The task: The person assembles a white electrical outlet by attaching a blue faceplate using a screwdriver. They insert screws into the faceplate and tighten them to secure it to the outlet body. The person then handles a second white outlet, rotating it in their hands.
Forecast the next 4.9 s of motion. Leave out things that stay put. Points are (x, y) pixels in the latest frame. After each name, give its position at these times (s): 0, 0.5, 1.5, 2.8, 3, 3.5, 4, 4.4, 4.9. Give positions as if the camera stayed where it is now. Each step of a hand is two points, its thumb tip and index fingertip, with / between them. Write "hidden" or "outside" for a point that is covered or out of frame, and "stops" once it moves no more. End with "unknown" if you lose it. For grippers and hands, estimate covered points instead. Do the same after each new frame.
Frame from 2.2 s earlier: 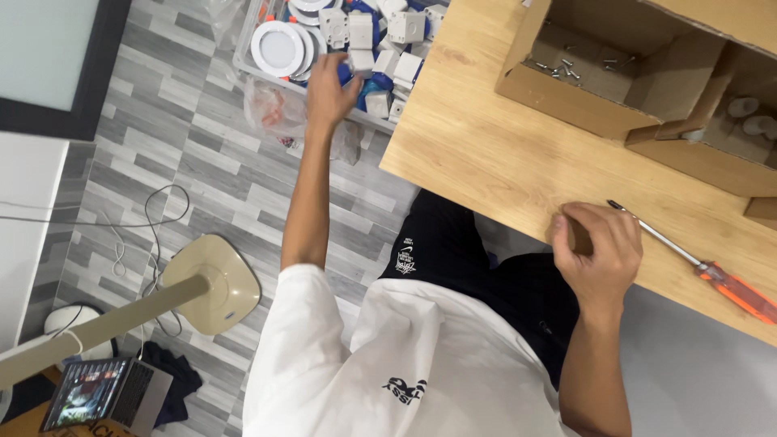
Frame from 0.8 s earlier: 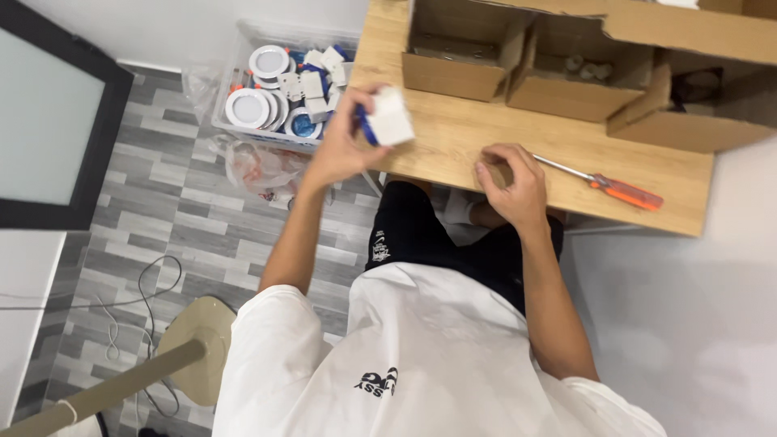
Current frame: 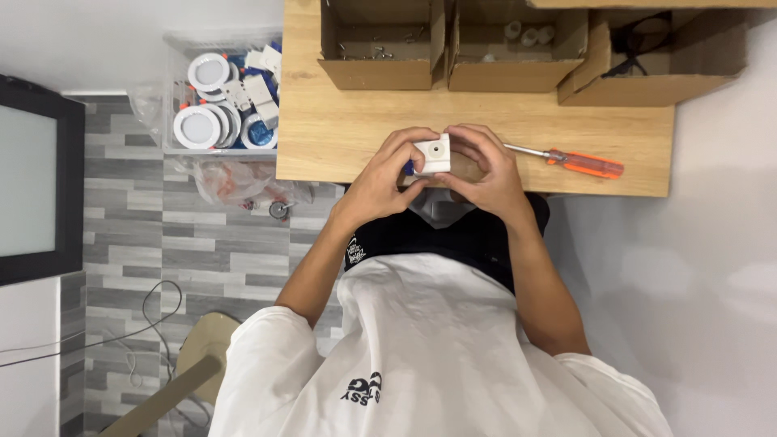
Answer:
white outlet box with blue faceplate: (429, 155) (420, 173) (442, 183) (445, 185) (448, 187) (450, 182) (450, 184) (448, 179) (456, 186)
small white threaded cap: (436, 149) (430, 169) (456, 180) (460, 181) (460, 181) (459, 181) (479, 122) (503, 54) (501, 54)
left hand: (430, 182)/(419, 170) (431, 178)/(441, 162) (457, 191)/(453, 164) (458, 190)/(471, 171) (462, 190)/(474, 175) (471, 196)/(465, 172) (473, 177)/(485, 166) (502, 59)/(509, 47) (468, 182)/(496, 191)
right hand: (435, 175)/(450, 129) (429, 191)/(440, 144) (451, 200)/(461, 158) (450, 203)/(466, 158) (451, 203)/(464, 158) (450, 202)/(466, 157) (453, 199)/(469, 158) (451, 204)/(466, 159) (500, 202)/(528, 172)

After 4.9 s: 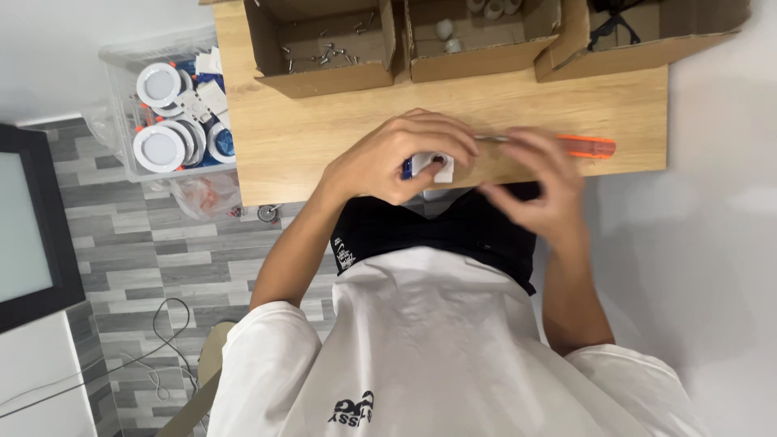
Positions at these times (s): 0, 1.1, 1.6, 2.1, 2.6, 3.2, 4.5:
white outlet box with blue faceplate: (429, 168) (394, 150) (401, 158) stops
orange-handled screwdriver: (534, 143) (545, 151) (540, 183) (534, 183) stops
left hand: (440, 161)/(468, 167) (421, 176)/(382, 127) (433, 180)/(388, 143) (431, 177)/(394, 139) stops
right hand: (481, 182)/(503, 147) (570, 163)/(597, 153) (589, 190)/(595, 177) (578, 190)/(590, 176) (581, 163)/(566, 183) (566, 195)/(575, 175) (559, 197)/(574, 181)

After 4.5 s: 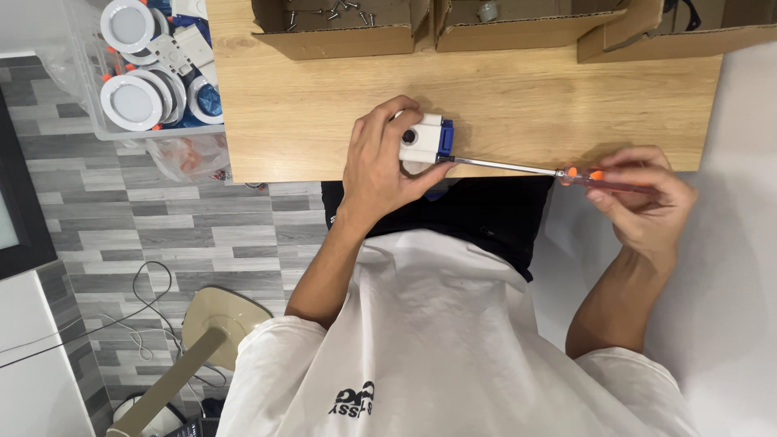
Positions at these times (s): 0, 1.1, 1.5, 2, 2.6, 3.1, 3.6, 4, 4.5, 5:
left hand: (454, 159)/(417, 116) (454, 160)/(417, 115) (453, 159)/(416, 116) (448, 162)/(418, 116) (440, 163)/(418, 115) stops
right hand: (588, 191)/(609, 175) (592, 187)/(610, 174) (605, 172)/(604, 166) (605, 169)/(603, 167) (618, 167)/(605, 170) (599, 194)/(618, 165) (606, 188)/(623, 179) (614, 176)/(603, 174) (620, 169)/(605, 168) (622, 170)/(604, 171)

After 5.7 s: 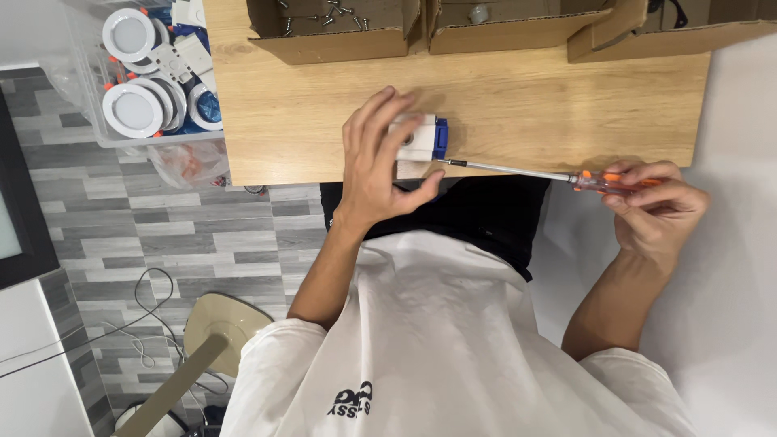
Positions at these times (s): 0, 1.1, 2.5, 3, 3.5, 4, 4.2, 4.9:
orange-handled screwdriver: (569, 178) (595, 157) (563, 168) (556, 172) stops
left hand: (445, 170)/(422, 122) (408, 92)/(390, 88) (455, 175)/(439, 141) stops
right hand: (608, 201)/(630, 202) (656, 163)/(665, 149) (627, 178)/(635, 164) (618, 166)/(605, 171) (592, 187)/(611, 173) (608, 167)/(604, 176) (597, 183)/(610, 173) (598, 186)/(618, 170)

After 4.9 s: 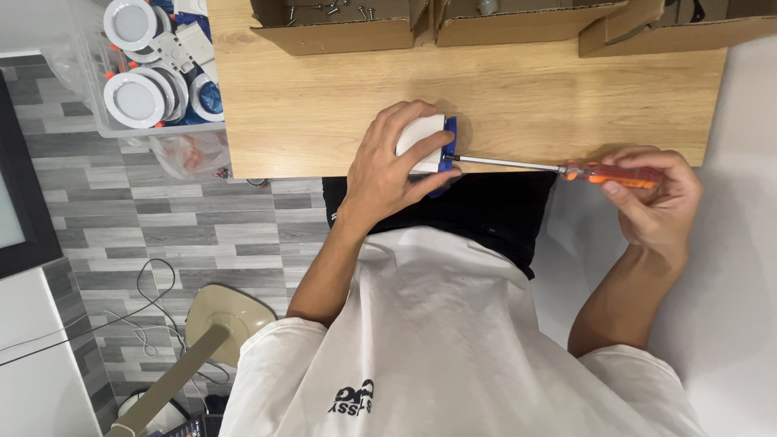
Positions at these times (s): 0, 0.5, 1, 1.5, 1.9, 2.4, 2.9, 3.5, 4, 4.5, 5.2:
orange-handled screwdriver: (561, 169) (561, 171) (560, 172) (560, 173) (566, 170) (570, 170) (570, 169) (571, 168) (577, 171) (593, 172) (601, 165)
left hand: (460, 168)/(448, 135) (461, 167)/(448, 134) (461, 166)/(448, 133) (460, 166)/(447, 134) (442, 158)/(447, 135) (440, 156)/(448, 134) (440, 156)/(448, 136) (443, 155)/(448, 137) (452, 155)/(445, 142) (434, 131)/(429, 131) (416, 83)/(388, 84)
right hand: (606, 184)/(627, 167) (605, 181)/(620, 165) (606, 167)/(609, 166) (608, 167)/(605, 166) (597, 190)/(623, 162) (606, 188)/(633, 171) (619, 178)/(634, 169) (621, 183)/(643, 169) (646, 174)/(637, 165) (667, 178)/(654, 170) (676, 179)/(655, 166)

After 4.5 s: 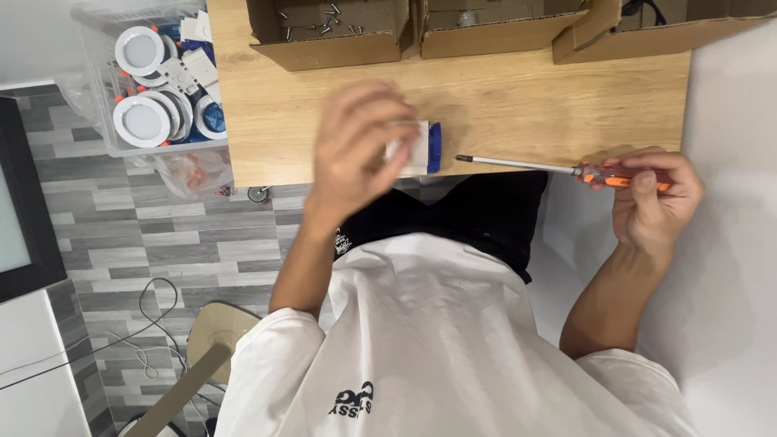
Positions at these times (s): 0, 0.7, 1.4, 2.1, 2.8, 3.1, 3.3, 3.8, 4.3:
white outlet box with blue faceplate: (415, 148) (415, 148) (413, 131) (411, 138) stops
orange-handled screwdriver: (574, 171) (582, 164) (572, 161) (552, 163) (542, 163) stops
left hand: (417, 132)/(413, 132) (398, 89)/(373, 91) (442, 149)/(423, 114) (437, 154)/(425, 138) (431, 153)/(434, 138) stops
right hand: (642, 172)/(631, 166) (650, 173)/(632, 163) (640, 176)/(634, 161) (615, 177)/(613, 161) (597, 158)/(588, 159) (591, 170)/(590, 160) (580, 181)/(593, 167) (589, 165)/(597, 148) (598, 148)/(590, 139)

